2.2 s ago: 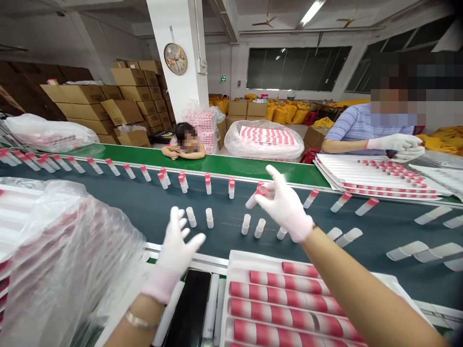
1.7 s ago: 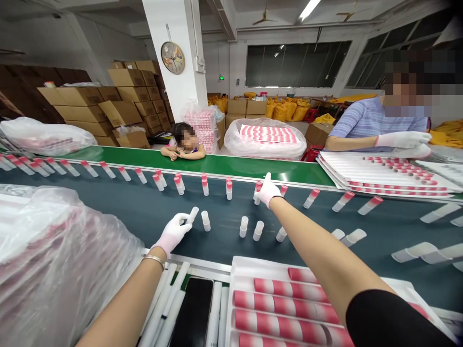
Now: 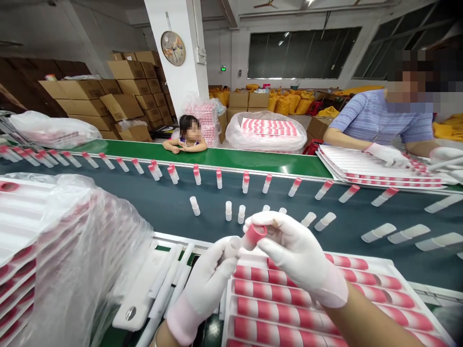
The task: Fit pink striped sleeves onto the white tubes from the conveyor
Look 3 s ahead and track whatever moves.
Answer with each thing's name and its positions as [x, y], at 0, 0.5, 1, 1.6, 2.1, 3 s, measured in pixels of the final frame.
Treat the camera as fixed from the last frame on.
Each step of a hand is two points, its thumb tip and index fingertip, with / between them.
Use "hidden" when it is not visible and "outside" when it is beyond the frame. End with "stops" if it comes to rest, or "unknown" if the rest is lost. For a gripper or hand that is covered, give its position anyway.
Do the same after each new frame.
white tube: [234, 245] [242, 257] [243, 256] [239, 267] [235, 266] [235, 270]
pink striped sleeve: [254, 236] [248, 251] [241, 260] [239, 270] [236, 268] [237, 274]
left hand: [237, 255]/[240, 264] [242, 264]/[244, 276] [242, 261]/[245, 269] [240, 273]/[250, 269] [242, 264]/[251, 263] [240, 271]/[240, 277]
right hand: [258, 241]/[249, 224] [253, 254]/[242, 243] [243, 265]/[235, 252] [237, 279]/[219, 256] [233, 272]/[224, 264] [228, 280]/[225, 279]

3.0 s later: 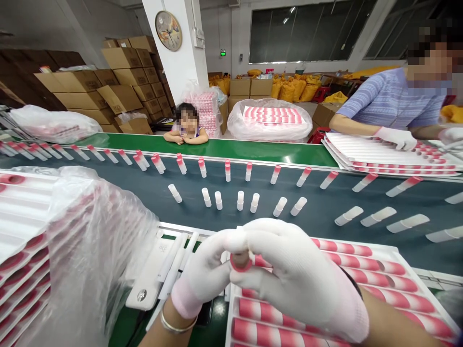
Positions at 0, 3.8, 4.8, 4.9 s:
white tube: hidden [242, 201] [206, 283] [203, 293]
left hand: [244, 258]/[244, 263] [244, 208]/[238, 195] [211, 281]/[209, 259] [209, 283]/[210, 263]
right hand: [232, 266]/[229, 265] [261, 202]/[263, 201] unknown

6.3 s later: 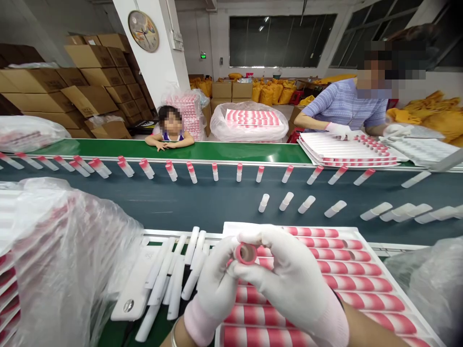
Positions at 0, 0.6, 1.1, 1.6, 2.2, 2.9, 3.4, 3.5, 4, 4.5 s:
white tube: hidden hidden [204, 178] [203, 174] [212, 165] stops
pink striped sleeve: [246, 254] [245, 246] [203, 172] [201, 167] [210, 157] stops
white tube: [264, 202] [264, 202] [264, 202] [264, 202] [251, 183] [273, 174] hidden hidden hidden [266, 204]
pink striped sleeve: hidden hidden hidden [263, 236] [264, 219] [266, 205] [269, 214] [267, 218] [264, 218] [260, 216]
left hand: [240, 258]/[251, 249] [238, 254]/[235, 222] [208, 176]/[207, 178] [203, 175]/[197, 172] [251, 200]/[251, 199] [260, 218]/[264, 219] [259, 229]/[265, 226] [257, 234]/[261, 239] unknown
right hand: [239, 264]/[238, 251] [237, 251]/[234, 250] [302, 214]/[301, 198] [283, 232]/[278, 237] [265, 222]/[262, 217] [264, 215]/[258, 198] [257, 230]/[257, 215] [254, 234]/[255, 218] [253, 237]/[250, 237] [252, 235]/[248, 224]

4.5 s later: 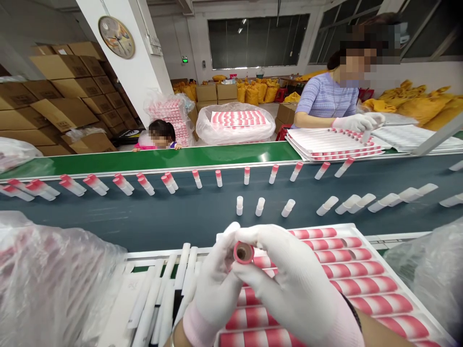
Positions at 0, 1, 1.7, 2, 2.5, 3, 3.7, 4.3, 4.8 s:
white tube: [242, 254] [188, 186] [167, 186] stops
pink striped sleeve: [243, 253] [185, 180] [164, 178] stops
white tube: [239, 205] [239, 205] [244, 206] [247, 218] [250, 224] [255, 232] [247, 236] [200, 193] [211, 182]
pink striped sleeve: hidden [271, 240] [270, 202] [261, 213] [265, 215] [260, 228] [249, 234] [203, 187] [210, 176]
left hand: [245, 260]/[241, 232] [193, 185]/[188, 184] [245, 217]/[250, 209] [251, 230]/[259, 227] [250, 241]/[255, 241] [248, 243]/[248, 255] [250, 244]/[249, 222] [212, 195]/[209, 189] [215, 180]/[212, 179]
right hand: [243, 261]/[235, 250] [281, 247]/[281, 254] [266, 211]/[259, 196] [260, 227]/[248, 224] [249, 241]/[245, 238] [244, 241]/[245, 234] [247, 242]/[243, 239] [258, 215]/[263, 191] [296, 220]/[290, 210]

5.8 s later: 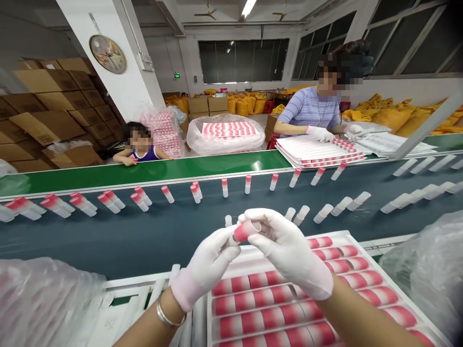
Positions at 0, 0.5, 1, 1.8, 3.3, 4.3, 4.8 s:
white tube: [232, 240] [225, 246] [238, 265] [239, 267] [178, 199] [182, 203] [182, 203]
pink striped sleeve: [246, 230] [263, 233] [250, 260] [241, 266] [178, 191] [179, 196] [179, 196]
white tube: [229, 221] [229, 221] [229, 221] [229, 221] [229, 221] [226, 239] [224, 250]
pink striped sleeve: hidden hidden hidden hidden hidden [293, 243] [246, 244]
left hand: [237, 246]/[244, 242] [229, 249]/[233, 245] [238, 263]/[244, 268] [241, 265]/[249, 270] [192, 202]/[189, 196] unknown
right hand: [251, 234]/[245, 219] [262, 243]/[249, 224] [251, 260]/[245, 268] [239, 266]/[234, 253] [282, 229]/[278, 203] [299, 246]/[296, 248] [246, 250]/[240, 247]

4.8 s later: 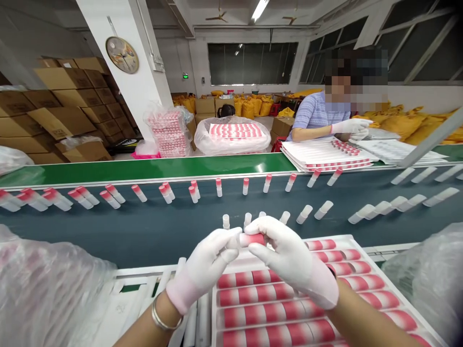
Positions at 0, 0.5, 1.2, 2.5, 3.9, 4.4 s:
white tube: [234, 241] [239, 250] [247, 265] [245, 274] [216, 197] [211, 201]
pink striped sleeve: [252, 239] [255, 258] [248, 265] [245, 276] [217, 189] [209, 192]
white tube: [226, 222] [226, 222] [226, 222] [226, 222] [187, 226] [197, 254]
left hand: [234, 249]/[243, 239] [255, 264]/[260, 265] [252, 271]/[259, 275] [245, 281]/[247, 272] [193, 227]/[192, 222] [206, 256]/[205, 238]
right hand: [253, 244]/[247, 241] [249, 269]/[240, 248] [242, 278]/[238, 256] [242, 282]/[229, 262] [215, 187]/[220, 190] [285, 255]/[294, 259]

